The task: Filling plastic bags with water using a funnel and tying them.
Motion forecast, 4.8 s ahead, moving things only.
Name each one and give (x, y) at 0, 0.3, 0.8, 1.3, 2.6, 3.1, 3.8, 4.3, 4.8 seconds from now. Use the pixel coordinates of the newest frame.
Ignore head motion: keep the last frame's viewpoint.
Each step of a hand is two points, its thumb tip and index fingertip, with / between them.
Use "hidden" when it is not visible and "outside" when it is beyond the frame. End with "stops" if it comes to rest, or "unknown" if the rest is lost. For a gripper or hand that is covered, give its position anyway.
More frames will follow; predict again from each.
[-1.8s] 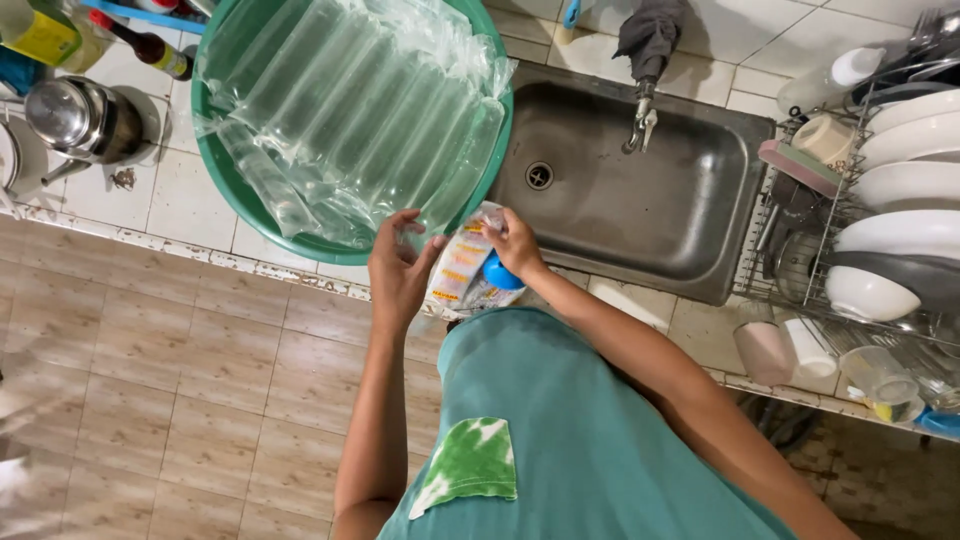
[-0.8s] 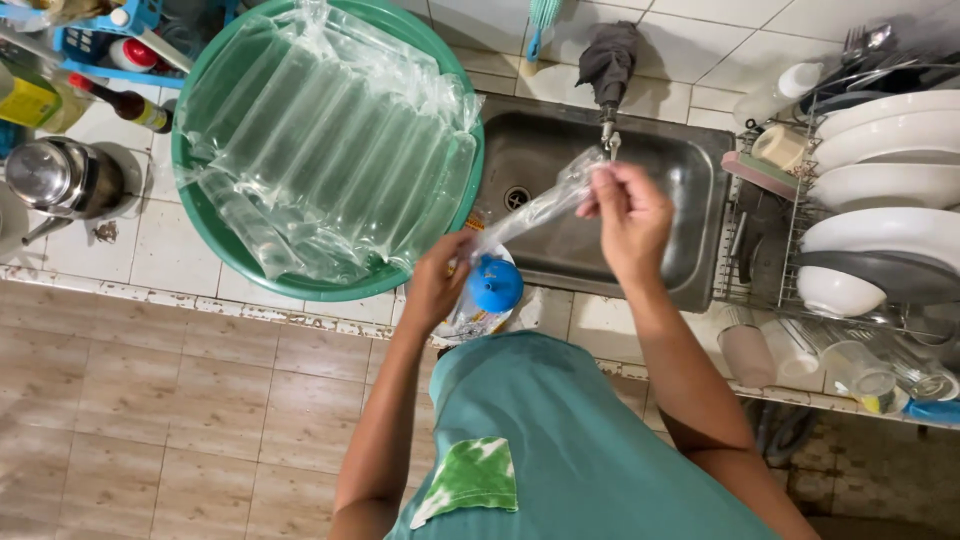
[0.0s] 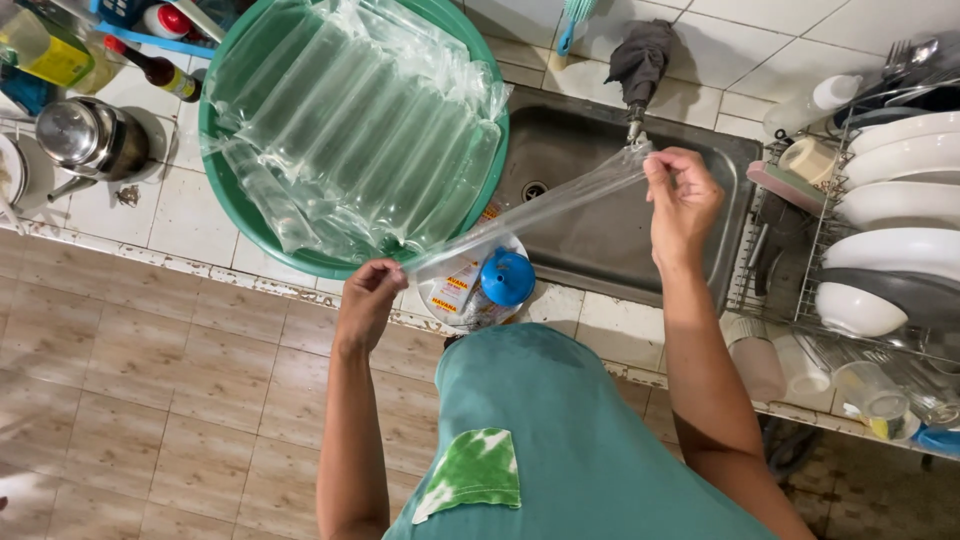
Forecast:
clear plastic bag: (528, 214) (532, 221) (539, 243) (524, 257) (532, 204) (580, 198) (535, 190) hidden hidden
blue funnel: (507, 278) (507, 278) (507, 278) (507, 278) (634, 238) (707, 193) (627, 185) (586, 184) (601, 163)
metal faucet handle: (642, 143) (642, 143) (642, 143) (642, 143) (642, 143) (642, 143) (642, 143) (642, 143) (613, 144)
left hand: (399, 274)/(398, 269) (395, 260)/(377, 240) (525, 257)/(530, 238) (518, 272)/(511, 252) (535, 221)/(521, 200) (582, 216)/(580, 184) (576, 218)/(580, 201) (549, 222)/(554, 211) (575, 208)/(577, 197)
right hand: (647, 161)/(651, 160) (634, 174)/(632, 174) (528, 251)/(553, 224) (536, 265)/(549, 236) (643, 236)/(624, 221) (694, 173)/(667, 172) (623, 196)/(615, 194) (616, 180)/(643, 162) (622, 170)/(605, 147)

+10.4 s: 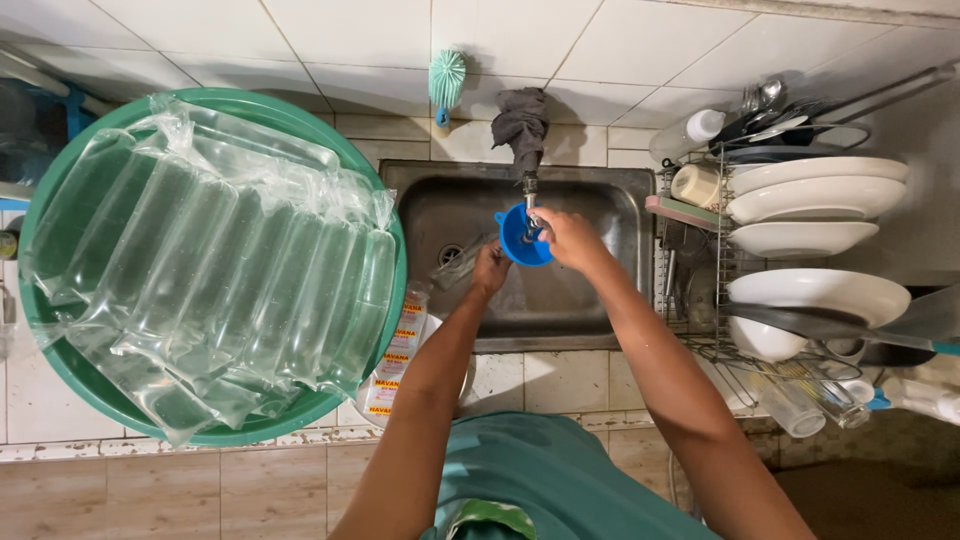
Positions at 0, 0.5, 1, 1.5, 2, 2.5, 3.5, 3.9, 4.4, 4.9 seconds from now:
clear plastic bag: (458, 266) (459, 266) (459, 271) (456, 272) (451, 270) (450, 284) (517, 286) (490, 293) (490, 279) (511, 299)
blue funnel: (525, 235) (524, 241) (522, 245) (523, 245) (518, 246) (528, 257) (565, 255) (591, 294) (471, 334) (460, 375)
metal faucet handle: (535, 222) (538, 222) (535, 222) (537, 222) (536, 221) (570, 229) stops
left hand: (518, 255)/(522, 246) (512, 256)/(521, 252) (516, 257)/(517, 253) (512, 256)/(517, 253) (507, 255)/(513, 253) (507, 281)/(518, 268) (529, 284)/(532, 273) (494, 272)/(498, 260) (491, 255)/(492, 239) (516, 273)/(518, 257)
right hand: (540, 236)/(526, 211) (539, 238)/(533, 208) (541, 238)/(529, 211) (540, 238)/(528, 209) (537, 240)/(531, 210) (529, 278)/(545, 249) (593, 282)/(584, 269) (596, 314)/(584, 294) (488, 359)/(486, 330) (498, 403)/(473, 393)

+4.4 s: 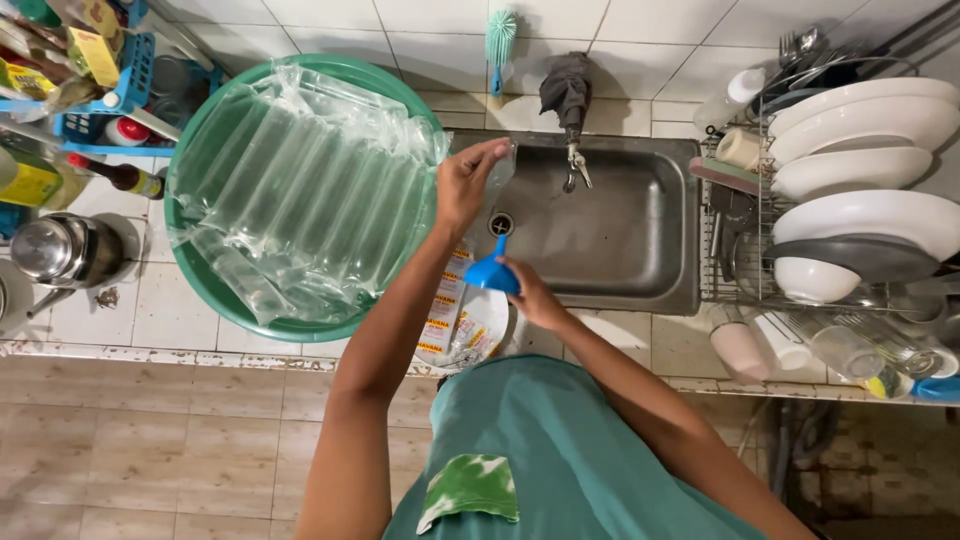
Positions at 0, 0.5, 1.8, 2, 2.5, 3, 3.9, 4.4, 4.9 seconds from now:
clear plastic bag: (499, 174) (513, 181) (561, 198) (560, 200) (584, 235) (565, 240) (554, 234) (544, 232) (568, 218)
blue funnel: (494, 272) (484, 310) (511, 306) stops
left hand: (500, 148)/(503, 142) (516, 154)/(520, 148) (582, 226)/(592, 220) (562, 219)/(575, 225) (592, 163)/(589, 202) (560, 147)/(573, 189) (545, 146)/(562, 187) (528, 149)/(549, 186) (576, 193)/(570, 217)
right hand: (507, 293)/(504, 256) (514, 332)/(490, 314) (574, 196)/(576, 190) (566, 206)/(573, 195) (593, 240)/(557, 236) (589, 245)/(533, 253) (574, 243)/(533, 257) (564, 263)/(529, 256) (571, 177)/(535, 181)

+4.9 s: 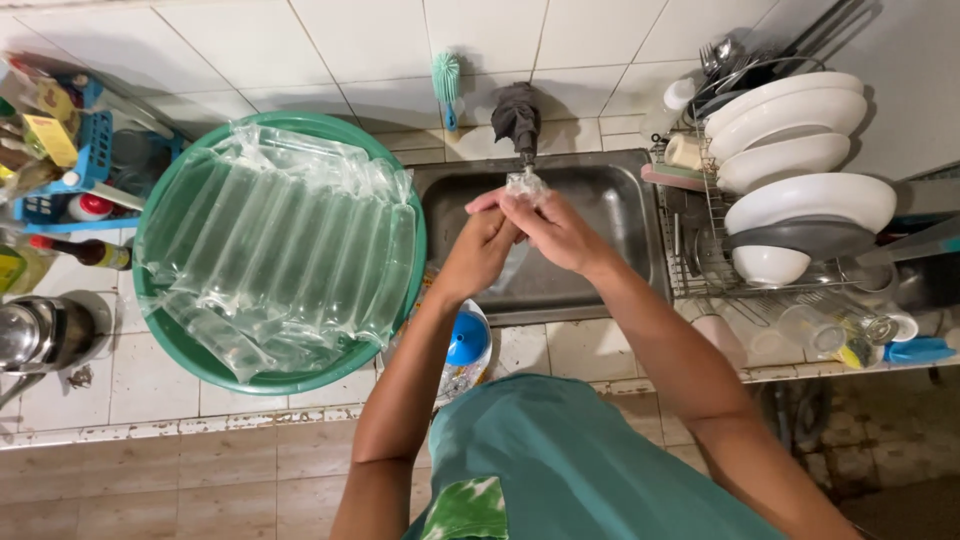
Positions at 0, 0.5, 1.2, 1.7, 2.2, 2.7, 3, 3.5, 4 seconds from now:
clear plastic bag: (516, 240) (501, 274) (496, 248) (486, 233) (498, 245) (501, 242) (500, 245) (497, 251) (511, 259)
left hand: (521, 215)/(520, 238) (511, 230)/(526, 230) (506, 261)/(506, 227) (507, 235)/(505, 185) (506, 258)/(497, 214) (524, 257)/(507, 204) (524, 259)/(508, 206) (507, 261)/(499, 222) (520, 277)/(513, 227)
right hand: (508, 203)/(479, 210) (504, 226)/(504, 193) (494, 244)/(523, 258) (479, 225)/(492, 249) (511, 215)/(517, 239) (502, 225)/(511, 247) (498, 232)/(508, 256) (503, 239)/(510, 262) (517, 222)/(524, 248)

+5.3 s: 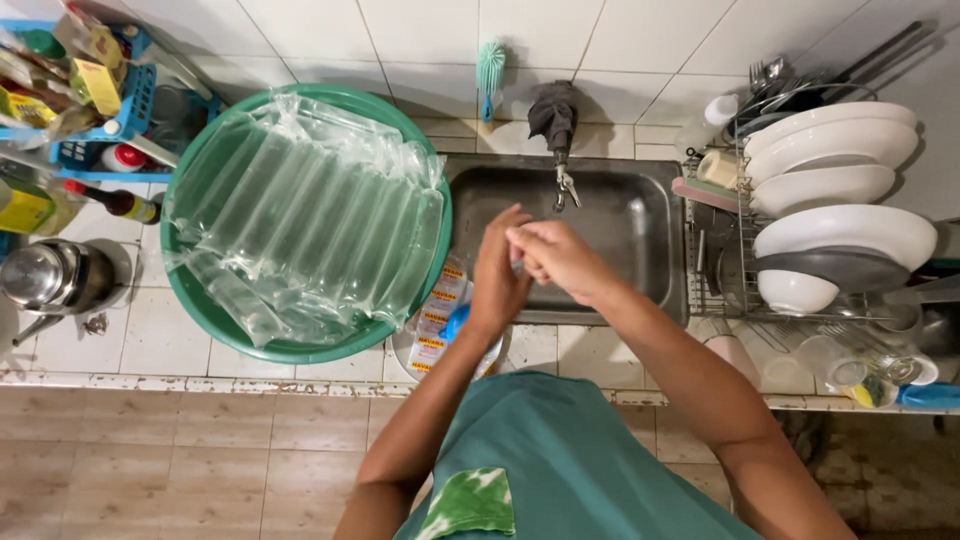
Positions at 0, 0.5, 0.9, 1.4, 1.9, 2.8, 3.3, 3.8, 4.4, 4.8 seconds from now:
clear plastic bag: (518, 260) (515, 252) (532, 240) (548, 271) (411, 252) (404, 223) (407, 222) (406, 218) (411, 224) (412, 226)
left hand: (532, 263)/(524, 217) (515, 258)/(526, 238) (529, 234)/(534, 220) (434, 233)/(453, 233) (394, 209)/(402, 199) (392, 199)/(390, 193) (399, 195)/(392, 190) (397, 194)/(405, 196) (404, 195)/(407, 194) (408, 197)/(407, 194)
right hand: (515, 234)/(520, 260) (528, 232)/(537, 257) (542, 249)/(536, 272) (485, 223)/(486, 303) (433, 199)/(420, 196) (408, 193)/(400, 188) (407, 193)/(400, 184) (407, 198)/(410, 184) (416, 203)/(415, 192) (417, 200)/(419, 188)

